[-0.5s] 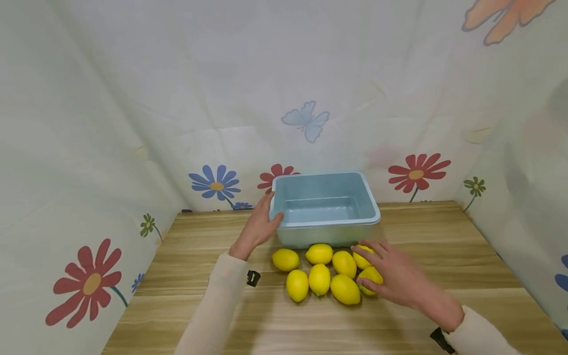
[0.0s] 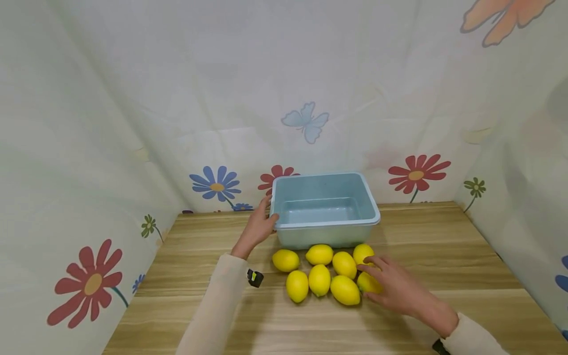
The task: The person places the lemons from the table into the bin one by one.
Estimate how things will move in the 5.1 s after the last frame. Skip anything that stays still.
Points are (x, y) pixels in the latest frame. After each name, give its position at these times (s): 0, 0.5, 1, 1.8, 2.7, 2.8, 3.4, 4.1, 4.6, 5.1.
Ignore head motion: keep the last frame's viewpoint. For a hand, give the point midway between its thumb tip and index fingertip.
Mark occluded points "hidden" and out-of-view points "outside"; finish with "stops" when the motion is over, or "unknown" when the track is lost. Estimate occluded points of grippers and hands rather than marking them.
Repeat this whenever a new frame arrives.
yellow lemon: (370, 282) (370, 283) (371, 287) (372, 287) (371, 257) (371, 254) (365, 230) (349, 202) (342, 189) (340, 184)
right hand: (352, 278) (354, 283) (355, 286) (355, 285) (356, 258) (355, 254) (350, 231) (335, 205) (330, 192) (329, 188)

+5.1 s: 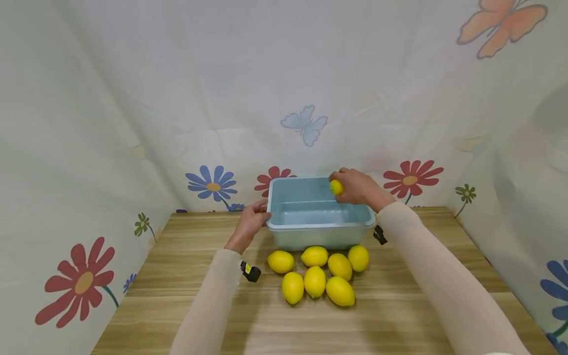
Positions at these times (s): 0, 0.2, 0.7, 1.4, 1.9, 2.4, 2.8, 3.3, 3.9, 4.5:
yellow lemon: (337, 186) (336, 186) (335, 184) (339, 204) (347, 221) stops
right hand: (326, 190) (326, 190) (326, 189) (327, 192) (326, 189) (326, 189) (326, 197) (327, 211) (326, 238) (324, 271)

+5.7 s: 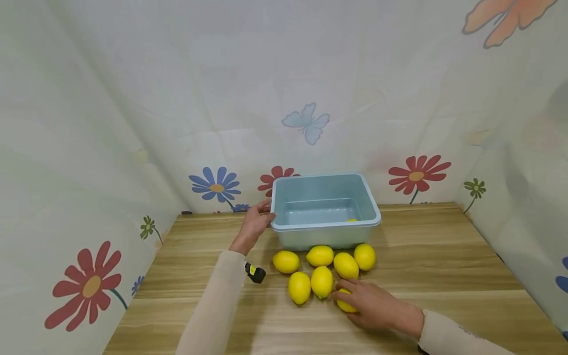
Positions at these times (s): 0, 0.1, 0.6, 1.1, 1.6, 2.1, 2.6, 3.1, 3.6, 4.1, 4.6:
yellow lemon: (348, 300) (348, 300) (351, 282) (354, 258) (356, 229) (352, 208) (344, 189) (340, 180) (338, 175) (337, 177) (338, 180)
right hand: (331, 303) (331, 302) (334, 286) (336, 259) (338, 234) (335, 211) (329, 192) (326, 183) (325, 180) (326, 181) (328, 184)

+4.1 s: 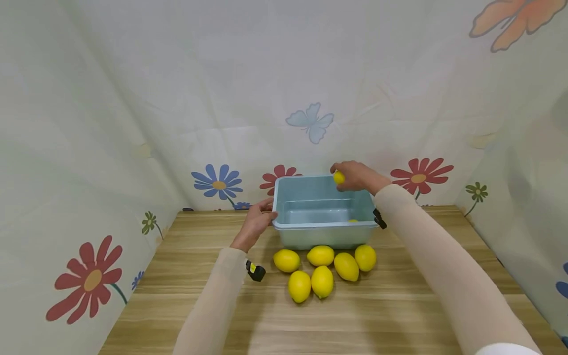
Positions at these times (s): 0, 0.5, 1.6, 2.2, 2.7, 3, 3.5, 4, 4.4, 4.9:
yellow lemon: (340, 177) (340, 180) (331, 220) stops
right hand: (328, 181) (330, 184) (332, 178) (329, 191) (326, 210) (328, 223) (329, 243) (331, 256) (335, 259) (332, 263)

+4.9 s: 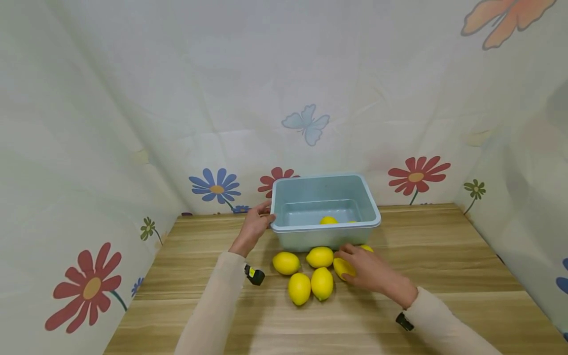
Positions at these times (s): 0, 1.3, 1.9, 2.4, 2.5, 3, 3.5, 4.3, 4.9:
yellow lemon: (345, 269) (347, 280) (347, 273) (350, 263) (349, 259) (348, 244) (347, 228) (346, 198) (348, 186)
right hand: (331, 264) (332, 281) (333, 274) (334, 265) (334, 262) (332, 246) (329, 230) (330, 201) (334, 188)

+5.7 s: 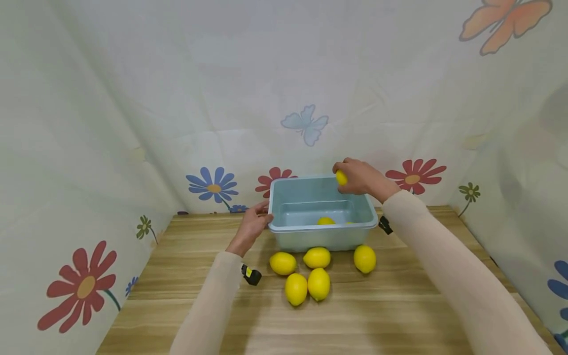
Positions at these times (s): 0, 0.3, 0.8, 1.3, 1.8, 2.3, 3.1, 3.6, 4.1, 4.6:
yellow lemon: (343, 177) (341, 178) (337, 181) (338, 183) (337, 187) (342, 212) stops
right hand: (330, 181) (329, 181) (326, 186) (327, 188) (326, 191) (326, 191) (321, 192) (320, 199) (321, 212) (330, 228)

